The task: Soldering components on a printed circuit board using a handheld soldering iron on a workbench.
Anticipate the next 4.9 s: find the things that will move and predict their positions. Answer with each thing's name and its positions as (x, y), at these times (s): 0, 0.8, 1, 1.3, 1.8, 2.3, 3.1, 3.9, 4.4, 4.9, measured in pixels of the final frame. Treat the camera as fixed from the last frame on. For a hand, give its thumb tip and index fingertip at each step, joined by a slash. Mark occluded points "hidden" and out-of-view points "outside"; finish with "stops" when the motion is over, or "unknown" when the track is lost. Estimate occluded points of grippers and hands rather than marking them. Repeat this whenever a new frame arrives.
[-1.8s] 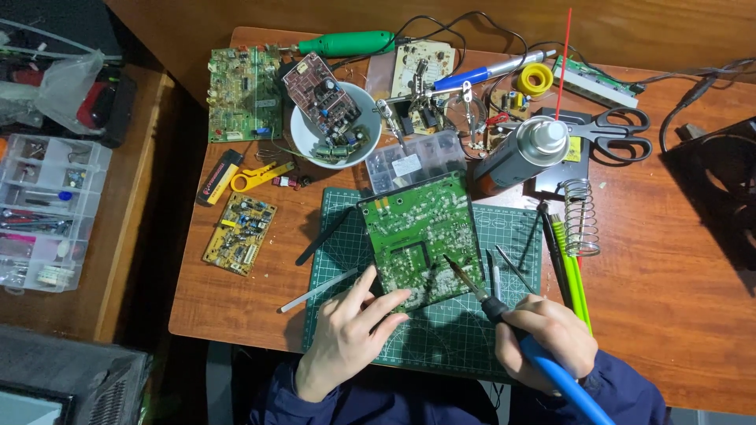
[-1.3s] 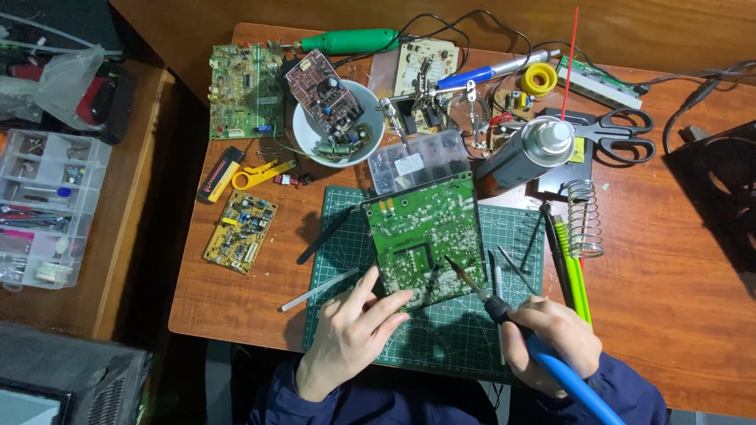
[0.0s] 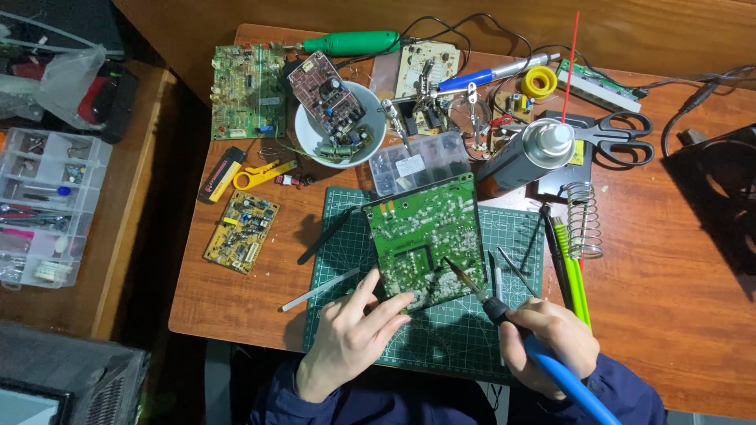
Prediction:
right hand: (505, 321)/(510, 313) (492, 327)/(498, 323) (491, 328)/(498, 315) (503, 330)/(510, 321) (505, 323)/(510, 317) (504, 327)/(509, 314) (509, 320)/(515, 316) (512, 320)/(517, 315) stops

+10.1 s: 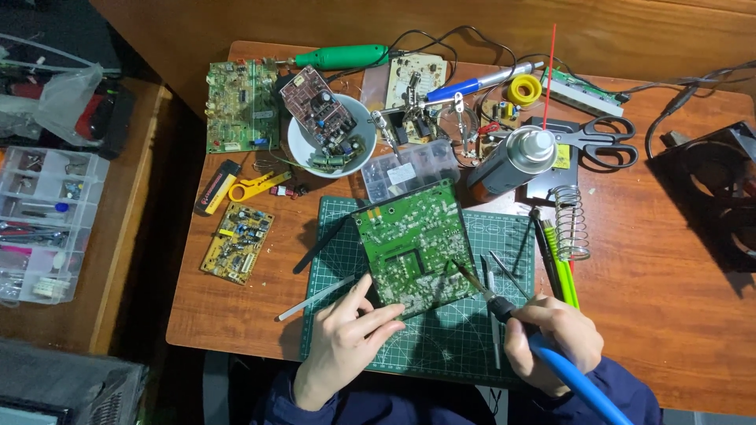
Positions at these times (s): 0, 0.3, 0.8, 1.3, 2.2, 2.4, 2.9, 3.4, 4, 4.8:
blue-handled soldering iron: (529, 336) (524, 334) (524, 359) (506, 349) (476, 344) (475, 345) (478, 351) stops
large green circuit board: (416, 249) (416, 249) (415, 248) (419, 250) (425, 248) (425, 251) (431, 254) stops
left hand: (401, 323)/(399, 307) (401, 322)/(400, 307) (398, 321)/(401, 305) (401, 322)/(400, 305) (407, 323)/(381, 311) (406, 319)/(375, 319) (407, 321)/(380, 322) (407, 318)/(382, 321) (407, 319)/(383, 323) (405, 320)/(380, 327)
right hand: (512, 316)/(514, 316) (506, 316)/(509, 315) (508, 341)/(507, 344) (491, 336)/(491, 333) (459, 329)/(459, 331) (459, 330)/(458, 329) (462, 339)/(462, 333) stops

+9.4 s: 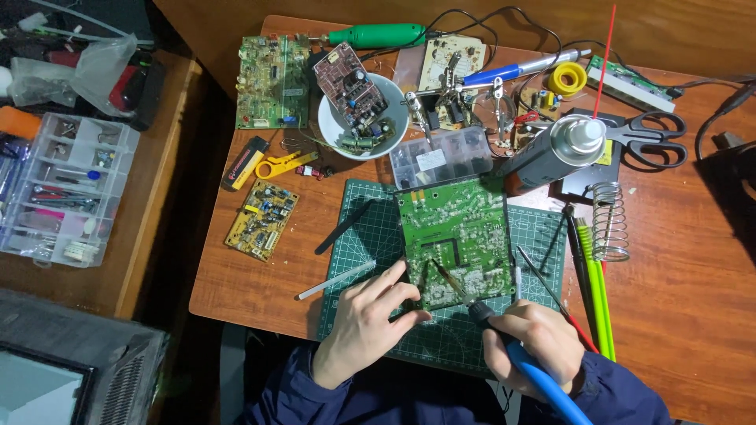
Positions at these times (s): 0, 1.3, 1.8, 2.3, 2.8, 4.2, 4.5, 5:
blue-handled soldering iron: (506, 341) (508, 337) (512, 337) (514, 337) (511, 336) (529, 351) (517, 357) (511, 352)
left hand: (429, 312)/(411, 302) (428, 311)/(412, 301) (427, 310)/(412, 301) (428, 311)/(411, 302) (428, 311)/(412, 302) (424, 313)/(396, 313) stops
right hand: (487, 331)/(491, 322) (491, 323)/(493, 320) (496, 323)/(496, 317) (498, 323)/(500, 317) (491, 323)/(494, 318) (511, 330)/(512, 337) (501, 338)/(501, 344) (495, 337)/(496, 337)

